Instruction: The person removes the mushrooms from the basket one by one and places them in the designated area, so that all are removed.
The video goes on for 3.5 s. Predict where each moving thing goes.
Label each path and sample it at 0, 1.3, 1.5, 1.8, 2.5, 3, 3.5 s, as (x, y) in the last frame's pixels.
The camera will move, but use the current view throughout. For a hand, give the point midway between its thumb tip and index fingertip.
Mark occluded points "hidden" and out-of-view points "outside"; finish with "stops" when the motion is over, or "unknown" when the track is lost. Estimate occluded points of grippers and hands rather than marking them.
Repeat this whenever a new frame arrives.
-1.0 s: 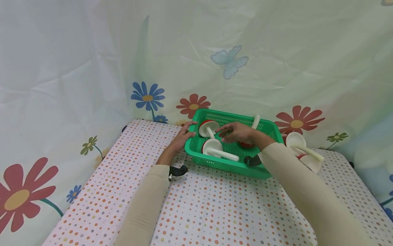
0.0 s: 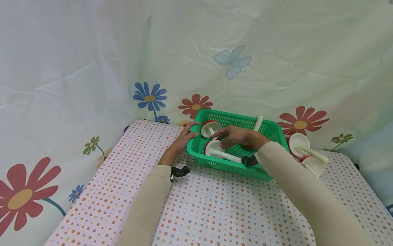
red and white toy mushroom: (219, 152) (224, 151) (226, 151) (227, 151) (236, 151) (246, 143) (258, 135)
right hand: (224, 142) (227, 141) (228, 142) (229, 141) (239, 140) (253, 132) (266, 123)

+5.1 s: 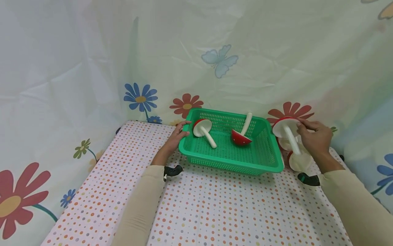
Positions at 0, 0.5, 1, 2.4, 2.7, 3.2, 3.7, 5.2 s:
red and white toy mushroom: (288, 131) (290, 140) (289, 144) (308, 210) stops
right hand: (309, 120) (311, 131) (309, 138) (302, 128) (286, 123) (259, 127) (251, 130) (219, 115)

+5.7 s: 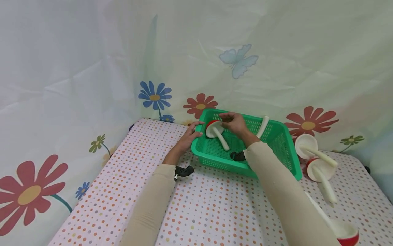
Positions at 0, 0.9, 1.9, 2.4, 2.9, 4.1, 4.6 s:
red and white toy mushroom: (216, 131) (216, 132) (216, 132) (219, 135) (230, 134) (262, 130) (281, 127)
right hand: (229, 120) (228, 124) (229, 124) (229, 124) (240, 122) (275, 117) (297, 115)

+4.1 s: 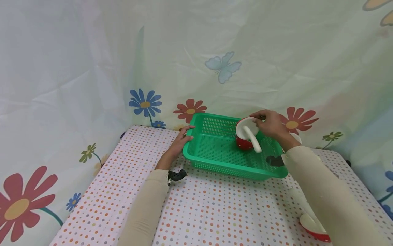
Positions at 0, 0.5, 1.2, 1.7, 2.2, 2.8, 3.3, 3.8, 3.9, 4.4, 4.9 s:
red and white toy mushroom: (247, 131) (264, 128) (286, 131) (292, 138) (290, 140) (297, 144) stops
right hand: (261, 118) (280, 115) (304, 118) (311, 127) (312, 138) (316, 130) (278, 126) (255, 134) (256, 135) (256, 140) (254, 139)

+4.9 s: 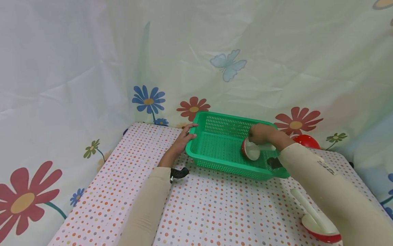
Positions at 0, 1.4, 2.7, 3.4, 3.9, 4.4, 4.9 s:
red and white toy mushroom: (252, 148) (245, 153) (247, 152) (265, 144) (276, 139) (288, 139) (299, 146)
right hand: (258, 139) (249, 140) (253, 140) (268, 132) (284, 125) (298, 125) (312, 131)

